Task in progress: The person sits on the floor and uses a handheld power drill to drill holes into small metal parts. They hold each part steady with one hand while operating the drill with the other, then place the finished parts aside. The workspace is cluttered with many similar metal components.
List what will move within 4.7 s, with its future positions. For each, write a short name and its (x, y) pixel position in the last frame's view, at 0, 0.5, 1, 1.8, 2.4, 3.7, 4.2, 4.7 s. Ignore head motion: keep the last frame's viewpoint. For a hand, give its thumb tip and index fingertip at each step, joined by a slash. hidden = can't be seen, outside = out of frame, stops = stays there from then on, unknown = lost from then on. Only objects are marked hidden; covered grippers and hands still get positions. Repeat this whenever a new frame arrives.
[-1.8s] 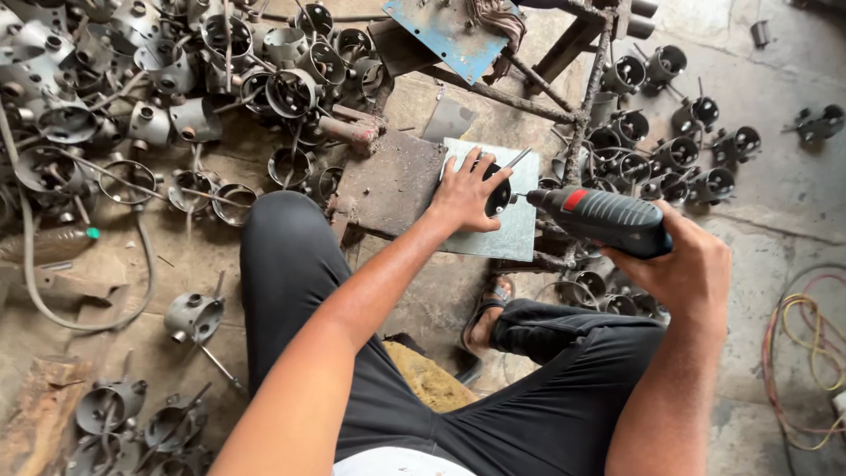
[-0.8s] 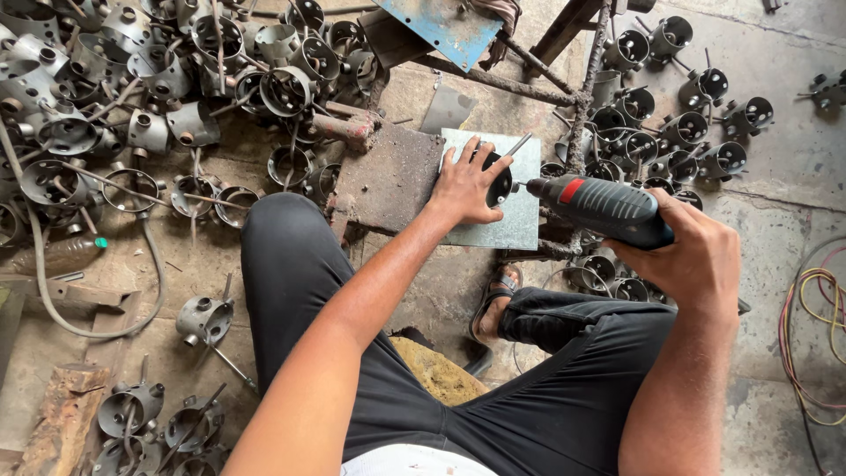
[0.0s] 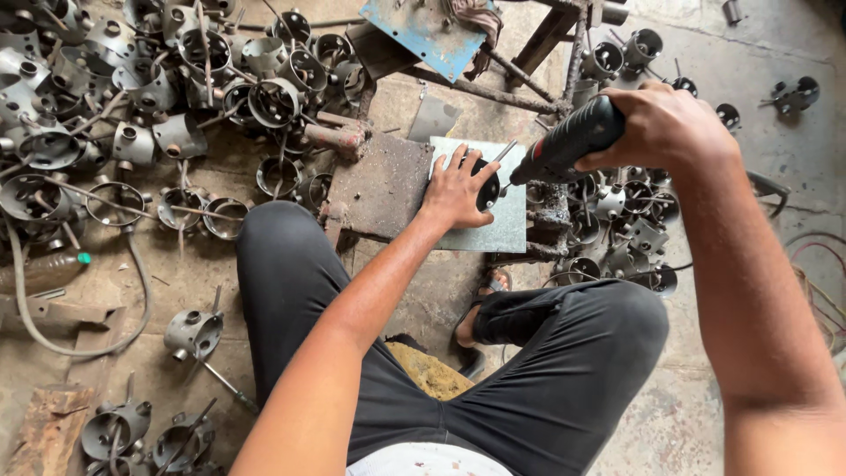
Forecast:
left hand: (487, 218)/(495, 163) (487, 218)/(496, 161) (488, 218)/(496, 160) (489, 216)/(498, 160) (488, 213)/(499, 159) (490, 216)/(487, 149) stops
right hand: (588, 170)/(605, 127) (585, 170)/(589, 124) (585, 178)/(596, 135) (582, 173)/(591, 133) (593, 173)/(602, 134) (587, 172)/(586, 131) stops

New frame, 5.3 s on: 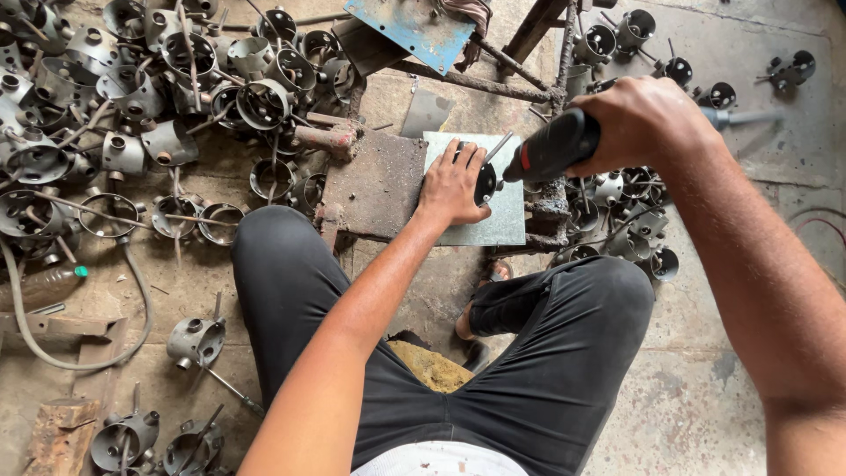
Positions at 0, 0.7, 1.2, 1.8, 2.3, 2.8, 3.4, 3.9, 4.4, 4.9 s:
black and grey power drill: (558, 145) (556, 148) (557, 144) (556, 145) (561, 148) (562, 144) (553, 144) (561, 144) (584, 162) (575, 215)
right hand: (584, 165)/(574, 126) (581, 168)/(573, 125) (579, 165)/(577, 122) (575, 170)/(575, 123) (610, 180)/(554, 94) (594, 164)/(559, 95) (567, 164)/(561, 113) (580, 163)/(572, 109) (604, 185)/(606, 116) (571, 242)/(587, 201)

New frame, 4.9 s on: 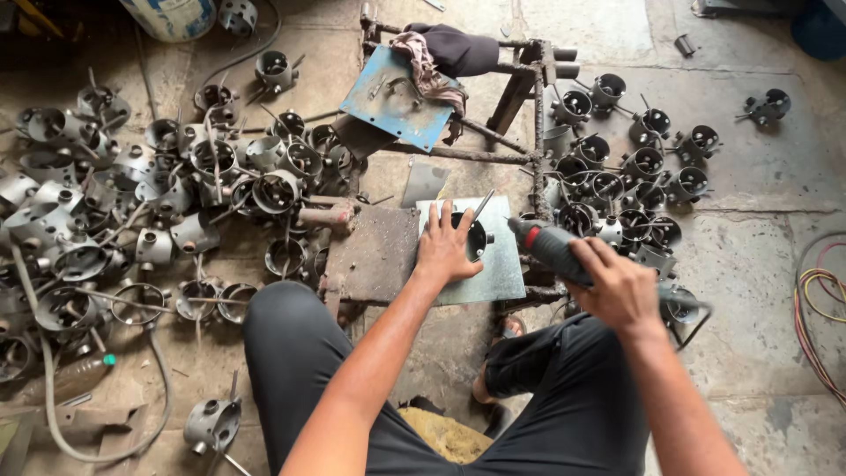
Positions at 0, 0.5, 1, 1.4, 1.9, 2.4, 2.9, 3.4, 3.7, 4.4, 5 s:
black and grey power drill: (562, 253) (532, 255) (527, 257) (527, 254) (525, 250) (510, 255) stops
small thin metal pin: hidden hidden hidden hidden hidden (451, 241) (488, 234) (496, 221) (491, 227) stops
left hand: (478, 263)/(470, 206) (484, 262)/(473, 205) (455, 231)/(442, 209) (371, 252)/(373, 242) (356, 245)/(353, 237) (457, 246)/(457, 237) (484, 240)/(485, 221) (484, 229)/(464, 202) (491, 261)/(472, 206) (487, 260)/(464, 205) (487, 259)/(464, 207)
right hand: (568, 278)/(574, 237) (542, 289)/(545, 254) (540, 290)/(530, 258) (534, 297)/(519, 259) (524, 306)/(515, 253) (502, 264)/(502, 251) (497, 246)/(494, 236) (504, 224)/(501, 218) (497, 231)/(494, 224) stops

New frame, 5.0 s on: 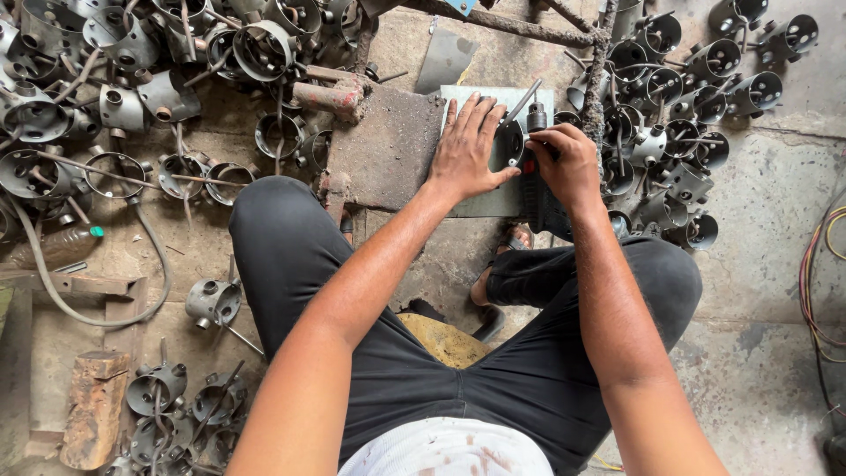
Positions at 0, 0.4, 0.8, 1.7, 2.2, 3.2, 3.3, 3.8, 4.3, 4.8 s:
metal cylinder part with rod: (493, 144) (491, 148) (493, 146) (497, 148) (498, 150) (500, 155) (499, 159) (504, 166) stops
small thin metal pin: (526, 138) hidden hidden hidden hidden hidden (553, 165) (532, 167) (532, 168) hidden
left hand: (514, 174)/(498, 105) (513, 174)/(497, 107) (512, 177)/(497, 108) (512, 178)/(499, 111) (511, 180)/(501, 115) (507, 186)/(514, 120) (504, 199)/(515, 128) stops
right hand: (528, 143)/(532, 136) (533, 141)/(529, 134) (537, 141)/(529, 135) (532, 144)/(530, 134) (557, 135)/(558, 121) (588, 143)/(582, 130) (565, 168)/(562, 157) (540, 173)/(538, 164) stops

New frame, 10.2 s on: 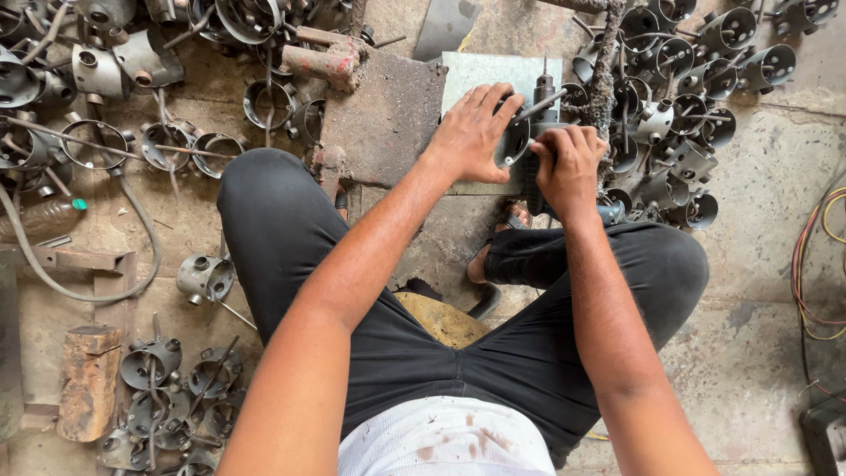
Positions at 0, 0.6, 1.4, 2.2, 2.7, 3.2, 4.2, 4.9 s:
metal cylinder part with rod: (500, 135) (499, 134) (498, 132) (497, 128) (497, 129) (556, 120) (583, 131) (562, 137)
left hand: (500, 174)/(514, 94) (502, 172)/(514, 92) (502, 170)/(515, 94) (500, 168)/(513, 91) (497, 165)/(514, 89) (530, 128)/(545, 54) (571, 153)/(566, 73) (556, 126)/(561, 107)
right hand: (534, 140)/(541, 141) (534, 145)/(537, 135) (533, 145)/(534, 137) (537, 139)/(534, 135) (531, 139)/(533, 133) (590, 157)/(628, 85) (590, 157)/(603, 91) (536, 174)/(583, 103)

